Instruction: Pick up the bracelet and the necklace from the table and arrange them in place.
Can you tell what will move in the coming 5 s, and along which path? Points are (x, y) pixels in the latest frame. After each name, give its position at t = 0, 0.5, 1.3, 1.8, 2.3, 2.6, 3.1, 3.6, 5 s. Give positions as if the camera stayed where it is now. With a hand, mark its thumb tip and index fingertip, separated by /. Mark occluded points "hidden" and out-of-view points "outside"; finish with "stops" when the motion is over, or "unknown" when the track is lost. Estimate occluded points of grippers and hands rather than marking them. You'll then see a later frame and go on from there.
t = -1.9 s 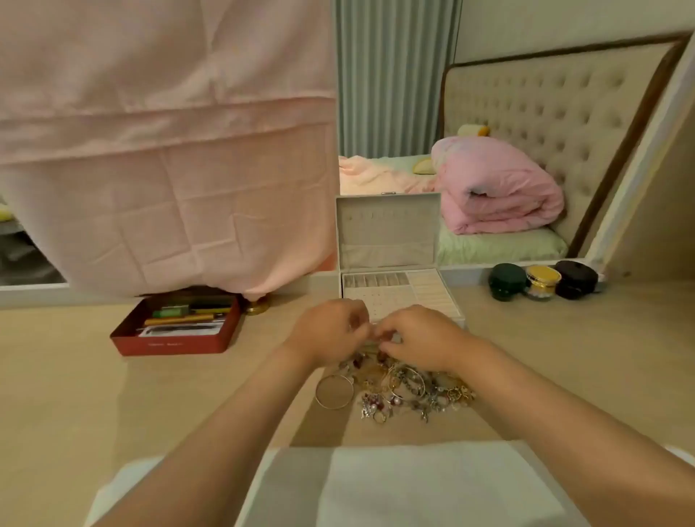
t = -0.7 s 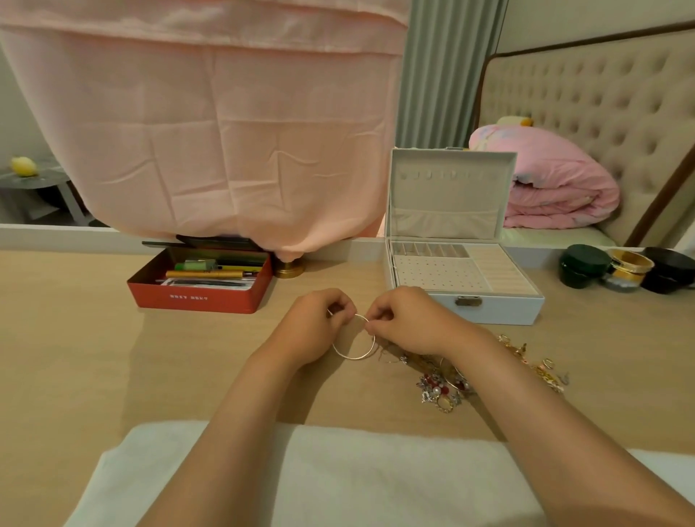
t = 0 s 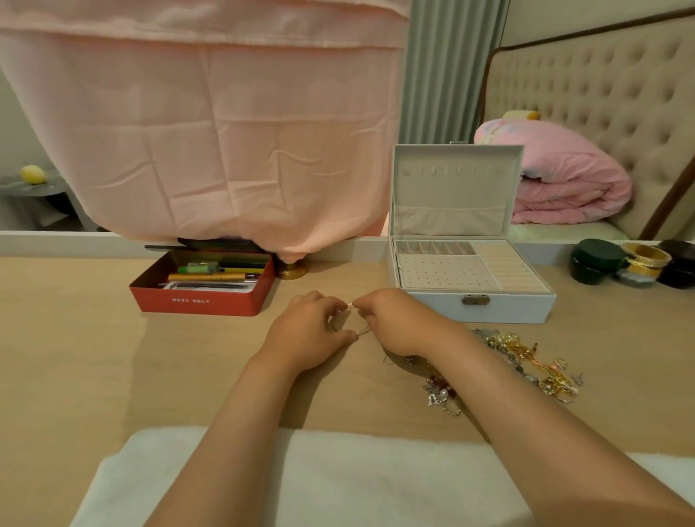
thin silver bangle: (352, 321) hidden hidden (358, 315) (352, 302) (346, 290) stops
thin silver bangle: (490, 362) (490, 362) (441, 328) (333, 350) (327, 325) (330, 311) stops
amber bead bracelet: (443, 359) (443, 359) (443, 359) (443, 359) (443, 359) (443, 359) (443, 359) (462, 350) (336, 343)
left hand: (357, 328)/(348, 300) (377, 316)/(375, 303) (426, 315)/(431, 313) (334, 331)/(338, 331) (321, 302)/(325, 297) (335, 321)/(328, 300) (390, 282)/(383, 279) (443, 360)/(444, 357) (321, 327)/(321, 325)
right hand: (372, 315)/(354, 309) (480, 333)/(462, 328) (449, 305)/(445, 302) (390, 330)/(373, 320) (374, 310)/(362, 308) (365, 301)/(355, 299) (457, 325)/(446, 325) (487, 365)/(494, 358) (344, 330)/(338, 324)

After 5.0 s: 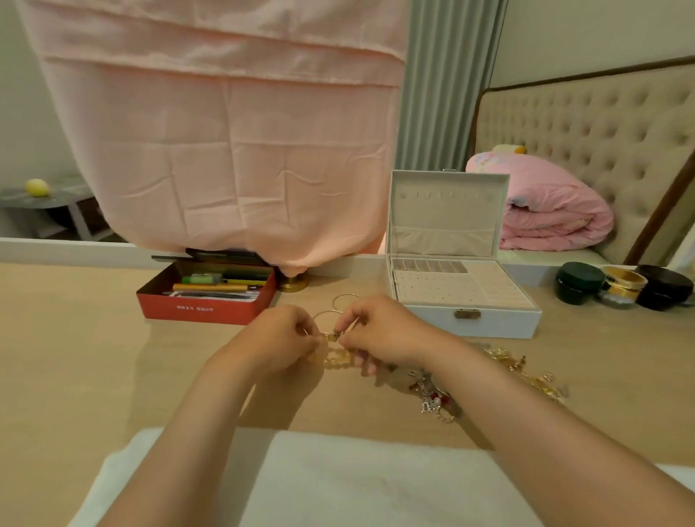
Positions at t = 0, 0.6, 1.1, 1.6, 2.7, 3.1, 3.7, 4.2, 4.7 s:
amber bead bracelet: (336, 351) (303, 349) (300, 342) (297, 335) stops
gray bead bracelet: hidden hidden hidden (487, 378) (423, 340) (329, 368) (312, 361) (295, 362) (295, 363)
left hand: (321, 336)/(321, 334) (303, 342)/(304, 321) (319, 324)/(321, 306) (461, 353)/(464, 352) (417, 331)/(413, 322) (317, 353)/(322, 352) (308, 346)/(304, 326) (317, 331)/(326, 315) (430, 349)/(435, 348)
right hand: (344, 338)/(338, 333) (318, 346)/(317, 345) (369, 328)/(359, 313) (475, 370)/(460, 363) (418, 331)/(419, 318) (335, 356)/(330, 352) (307, 346)/(311, 349) (354, 321)/(347, 319) (458, 356)/(458, 362)

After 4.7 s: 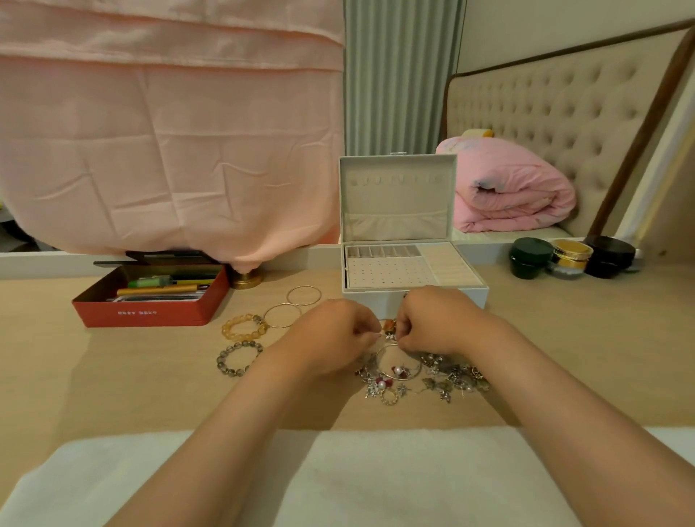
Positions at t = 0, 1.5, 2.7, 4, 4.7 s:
thin silver bangle: (399, 362) (292, 343) hidden hidden (278, 348)
fine silver pendant necklace: hidden hidden (340, 345) (360, 322) (355, 288)
left hand: (374, 333)/(381, 332) (254, 342)/(266, 321) (335, 345)/(338, 346) (354, 315)/(356, 314) (343, 270)/(345, 281)
right hand: (404, 338)/(405, 343) (308, 314)/(301, 327) (355, 348)/(354, 354) (362, 302)/(360, 312) (367, 275)/(361, 286)

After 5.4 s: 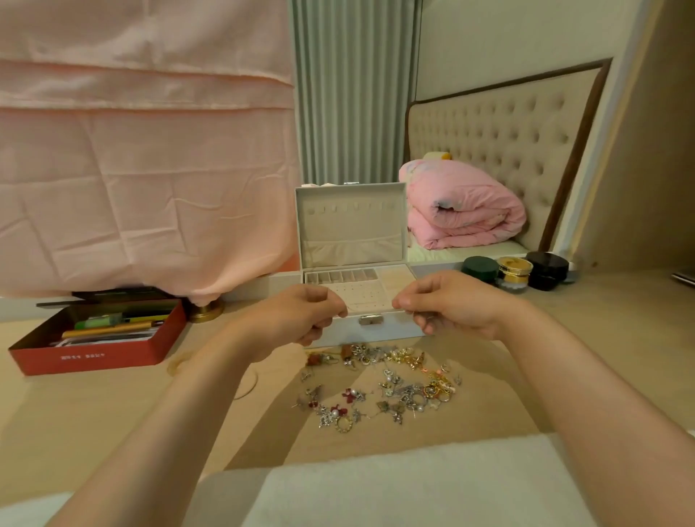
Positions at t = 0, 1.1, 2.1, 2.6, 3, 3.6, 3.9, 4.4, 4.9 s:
fine silver pendant necklace: (370, 312) (498, 315) (500, 327) stops
fine silver pendant necklace: hidden hidden hidden hidden hidden hidden hidden (333, 388) (334, 350)
left hand: (341, 305)/(342, 321) (466, 303)/(473, 304) (309, 372)/(315, 371) (289, 395)/(291, 385) (284, 402)/(285, 401) (316, 389)/(314, 384) (351, 410)/(346, 394) (329, 377)/(335, 372) (332, 355)/(334, 354)
right hand: (402, 307)/(395, 311) (524, 313)/(512, 307) (354, 376)/(347, 376) (323, 379)/(320, 380) (292, 407)/(299, 400) (348, 397)/(342, 389) (358, 409)/(358, 399) (336, 403)/(334, 398) (334, 342)/(331, 344)

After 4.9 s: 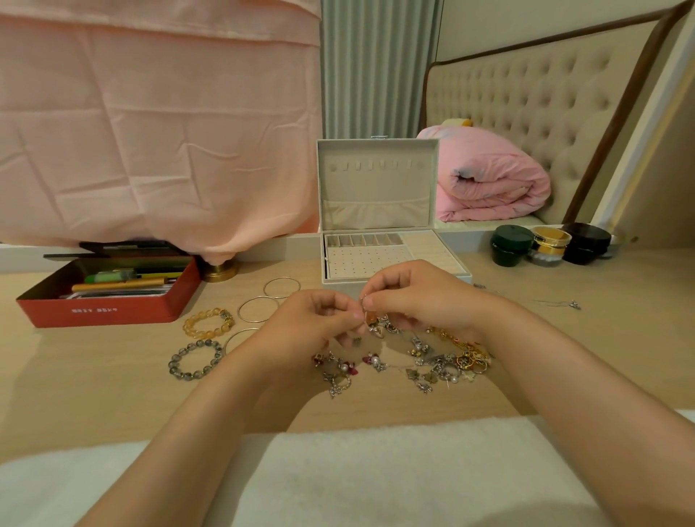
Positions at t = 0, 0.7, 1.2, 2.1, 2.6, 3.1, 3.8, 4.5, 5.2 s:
fine silver pendant necklace: (364, 314) (384, 359) (368, 340) (353, 272) (348, 290) (468, 290) (521, 323) (533, 329) (537, 311)
left hand: (361, 319)/(364, 318) (380, 354)/(383, 351) (340, 330)/(348, 333) (328, 255)/(329, 268) (277, 230)/(277, 239) (444, 268)/(443, 286) (486, 307)/(487, 301) (541, 295)/(521, 270) (558, 323)/(516, 293)
right hand: (365, 305)/(361, 307) (389, 367)/(391, 364) (395, 356)/(395, 365) (370, 301)/(355, 301) (371, 319)/(363, 337) (517, 301)/(514, 304) (596, 320)/(580, 314) (603, 309)/(570, 292) (566, 323)/(555, 295)

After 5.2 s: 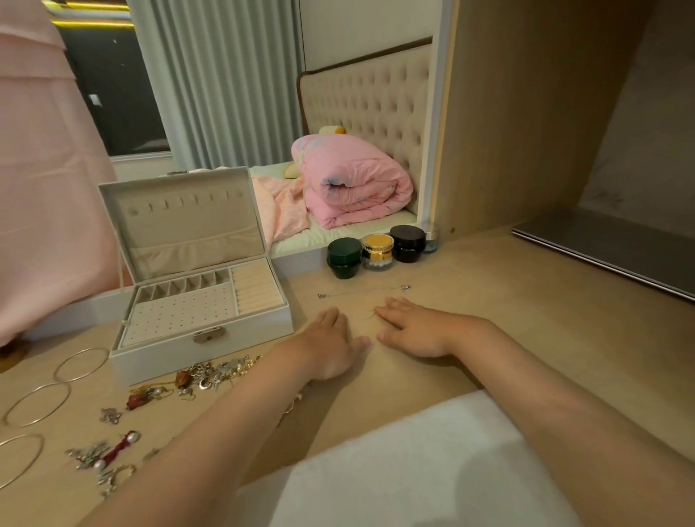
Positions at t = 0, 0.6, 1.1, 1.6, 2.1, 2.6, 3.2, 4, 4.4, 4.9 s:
fine silver pendant necklace: (372, 317) (380, 309) (387, 303) stops
silver chain necklace: hidden hidden hidden hidden (219, 384) (178, 401) (200, 366) (164, 357) (164, 378) (167, 380)
left hand: (368, 335)/(342, 309) (271, 357)/(286, 339) (172, 397)/(199, 379) (177, 392)/(197, 386) (180, 398)/(186, 391) (168, 386)/(176, 392) (196, 371)/(186, 350) (124, 315)/(137, 324) (107, 350)/(120, 359) (165, 403)/(168, 372)
right hand: (377, 332)/(375, 303) (309, 325)/(294, 325) (263, 385)/(245, 375) (230, 403)/(228, 400) (215, 378)/(211, 378) (173, 404)/(180, 403) (176, 335)/(172, 344) (175, 370)/(161, 377) (194, 398)/(175, 394) (159, 384)/(162, 408)

